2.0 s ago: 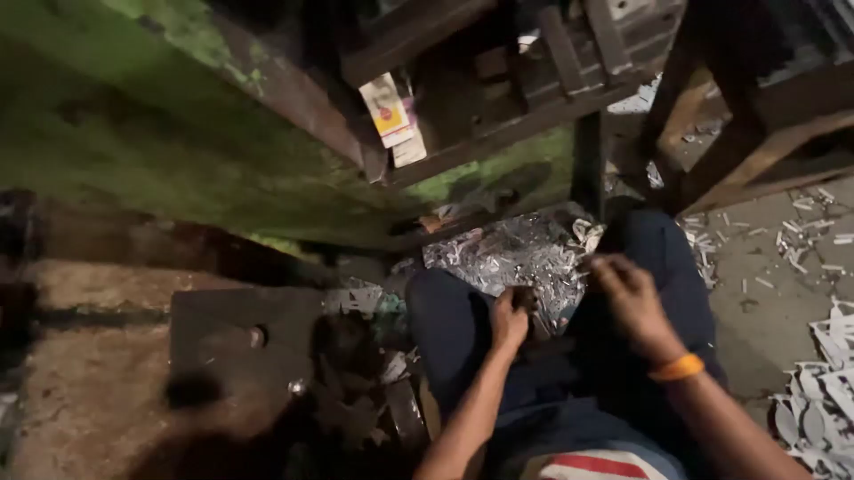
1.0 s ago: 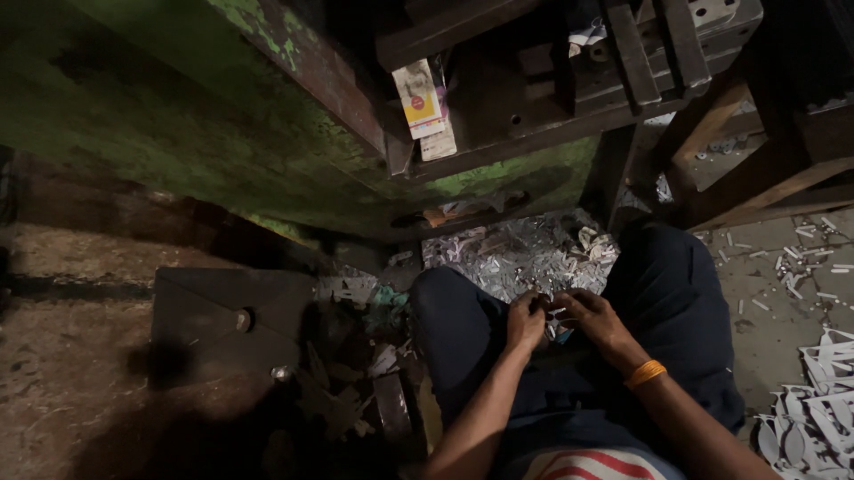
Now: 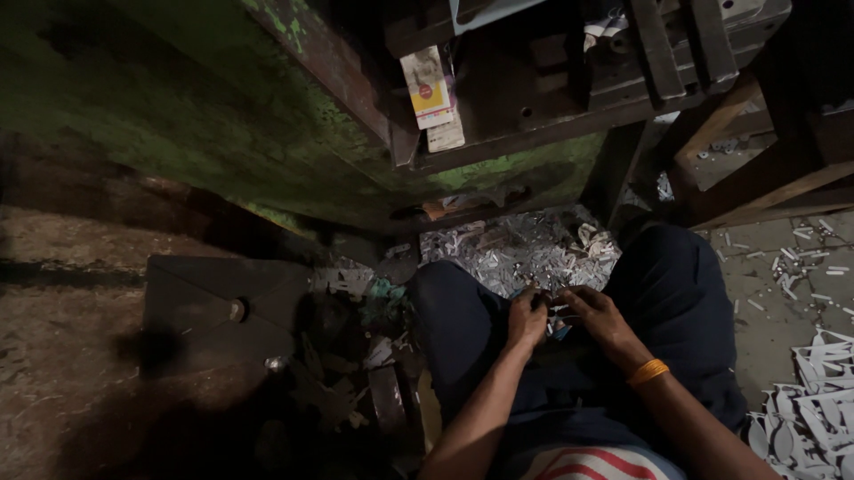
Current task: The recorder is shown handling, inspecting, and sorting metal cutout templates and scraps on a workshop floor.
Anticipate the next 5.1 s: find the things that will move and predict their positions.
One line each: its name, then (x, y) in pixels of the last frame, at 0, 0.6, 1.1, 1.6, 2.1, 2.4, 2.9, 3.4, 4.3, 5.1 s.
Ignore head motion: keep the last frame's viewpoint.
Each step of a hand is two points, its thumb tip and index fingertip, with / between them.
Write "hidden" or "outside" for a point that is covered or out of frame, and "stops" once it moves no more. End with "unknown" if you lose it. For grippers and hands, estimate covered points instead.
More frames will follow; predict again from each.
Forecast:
grey metal strip with cutouts: (496, 12) (496, 12) (496, 12) (496, 12) (496, 12) (496, 12) (552, 65) (560, 105) (574, 103) (583, 64)
left hand: (546, 294)/(545, 293) (548, 297)/(552, 295) (548, 297)/(551, 294) (549, 295)/(552, 293) (550, 286)/(556, 286) (548, 293)/(549, 293) (550, 288)/(549, 286) (552, 288)/(550, 285) (502, 122)/(482, 124) (497, 74)/(506, 82)
right hand: (568, 294)/(561, 293) (569, 296)/(562, 296) (569, 294)/(562, 297) (568, 293)/(562, 296) (555, 269)/(553, 262) (531, 114)/(510, 119) (558, 181)/(534, 180) (567, 223)/(544, 219) (580, 223)/(557, 208) (590, 214)/(556, 195)

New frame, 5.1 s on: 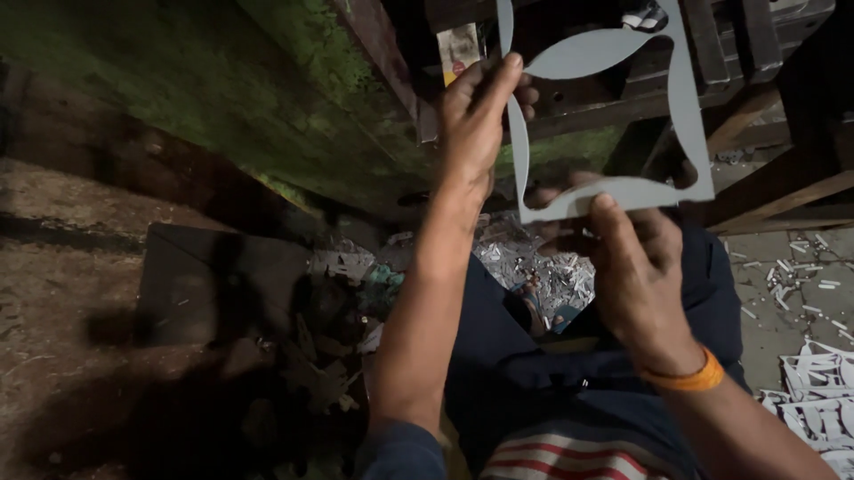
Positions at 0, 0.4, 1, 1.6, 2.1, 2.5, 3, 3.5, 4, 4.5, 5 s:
grey metal strip with cutouts: (595, 60) (582, 151) (574, 158) (571, 154) (569, 136) (566, 117) (571, 159) (556, 167) (610, 205) outside outside
left hand: (515, 62)/(523, 71) (527, 206)/(535, 213) (522, 214)/(533, 226) (518, 211)/(529, 222) (488, 13)/(503, 19) (483, 8)/(498, 8) (501, 115)/(511, 110) (469, 133)/(480, 123) (588, 251)/(611, 243) outside outside
right hand: (607, 198)/(572, 180) (599, 326)/(568, 315) (599, 327)/(568, 315) (601, 330)/(569, 317) (599, 327)/(572, 318) (609, 344)/(588, 347) (687, 384)/(677, 378) (692, 380)/(680, 375) (792, 426)/(777, 423) (790, 428)/(763, 416) outside/(850, 444)

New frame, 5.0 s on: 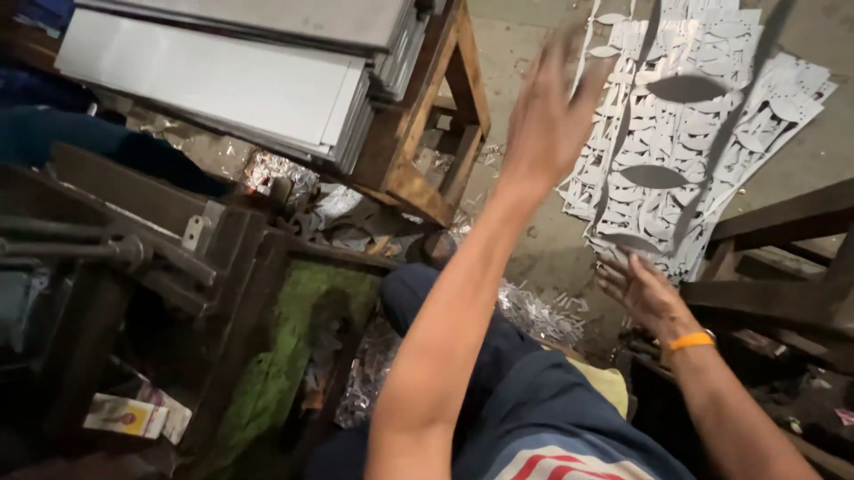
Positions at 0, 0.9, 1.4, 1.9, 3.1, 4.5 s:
grey metal strip with cutouts: hidden hidden hidden hidden (127, 320) (170, 327)
left hand: (606, 55)/(575, 24) (385, 393)/(387, 391) (391, 389)/(391, 386) (410, 389)/(404, 385) (404, 386)/(405, 385) (399, 386)/(400, 385)
right hand: (632, 258)/(609, 257) (462, 260)/(459, 259) (383, 388)/(387, 392) (392, 407)/(398, 409) (374, 404)/(380, 400) (100, 449)/(127, 448)

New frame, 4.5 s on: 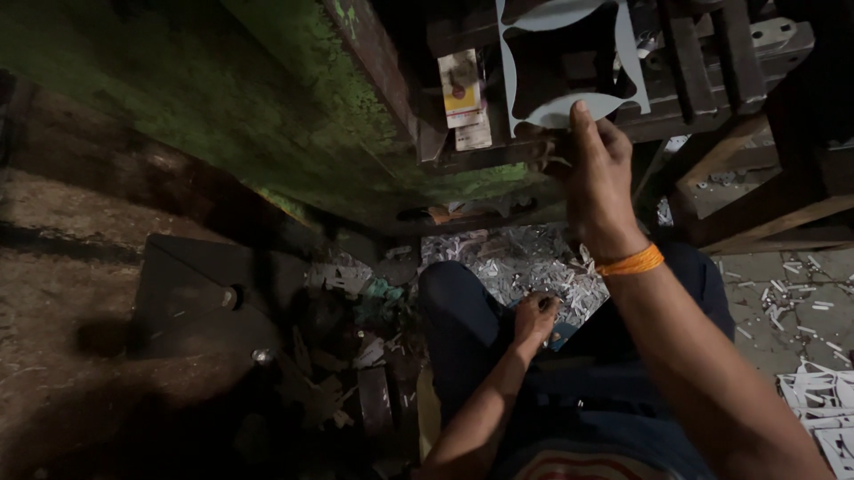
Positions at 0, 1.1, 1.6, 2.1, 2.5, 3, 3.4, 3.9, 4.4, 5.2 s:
grey metal strip with cutouts: (570, 60) (582, 116) (581, 118) (578, 114) (592, 111) (575, 168) (574, 171) (585, 172) (585, 170) (599, 161)
left hand: (557, 299)/(553, 297) (556, 297)/(550, 293) (556, 296)/(551, 292) (557, 298)/(551, 294) (560, 296)/(553, 293) (556, 296)/(553, 296) (555, 297)/(551, 295) (561, 296)/(558, 297) (553, 290)/(554, 292) (524, 89)/(529, 83)
right hand: (581, 102)/(558, 121) (602, 230)/(575, 234) (599, 232)/(575, 236) (599, 230)/(574, 233) (622, 246)/(594, 243) (606, 349)/(590, 347) (604, 354)/(589, 354) (608, 371)/(597, 346) (611, 355)/(589, 357) (619, 357)/(604, 362)

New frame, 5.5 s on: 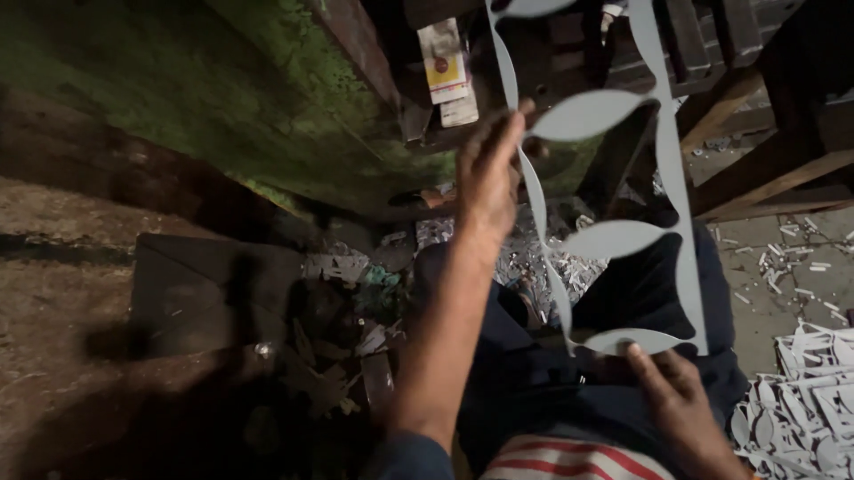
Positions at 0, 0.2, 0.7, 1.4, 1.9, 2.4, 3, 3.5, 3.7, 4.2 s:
grey metal strip with cutouts: (594, 133) (631, 179) (678, 213) outside outside hidden hidden hidden hidden hidden
left hand: (514, 121)/(525, 119) (563, 189)/(574, 183) (729, 370)/(744, 360) outside (740, 300)/(740, 295) (562, 264)/(559, 268) (527, 269)/(529, 268) (526, 281)/(530, 272) (524, 281)/(529, 272) (525, 260)/(525, 266)
right hand: (636, 355)/(635, 367) (686, 376)/(687, 388) (764, 434)/(746, 418) outside (723, 430)/(700, 422) (779, 316)/(761, 311) (575, 273)/(573, 268) (563, 276)/(559, 278) stops

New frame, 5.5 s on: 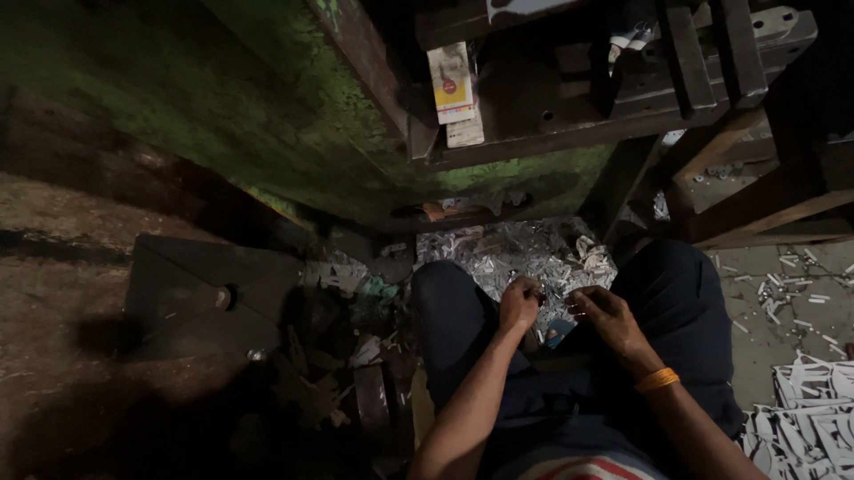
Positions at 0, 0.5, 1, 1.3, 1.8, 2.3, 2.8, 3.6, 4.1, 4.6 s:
grey metal strip with cutouts: (534, 7) (534, 7) (534, 7) (534, 7) (534, 7) (567, 67) (569, 111) (577, 117) (582, 119) (589, 119)
left hand: (534, 290)/(536, 285) (534, 289)/(538, 285) (535, 289)/(540, 282) (535, 290)/(540, 282) (538, 287)/(541, 285) (539, 288)/(538, 286) (541, 284)/(539, 284) (473, 162)/(495, 165) (516, 119)/(529, 139) (523, 108)/(524, 116)
right hand: (578, 295)/(571, 296) (579, 294)/(571, 293) (579, 292)/(572, 294) (578, 293)/(572, 294) (568, 288)/(560, 283) (580, 93)/(563, 113) (588, 219)/(565, 212) (595, 225)/(570, 217) (594, 227)/(566, 217) (595, 229)/(571, 227)

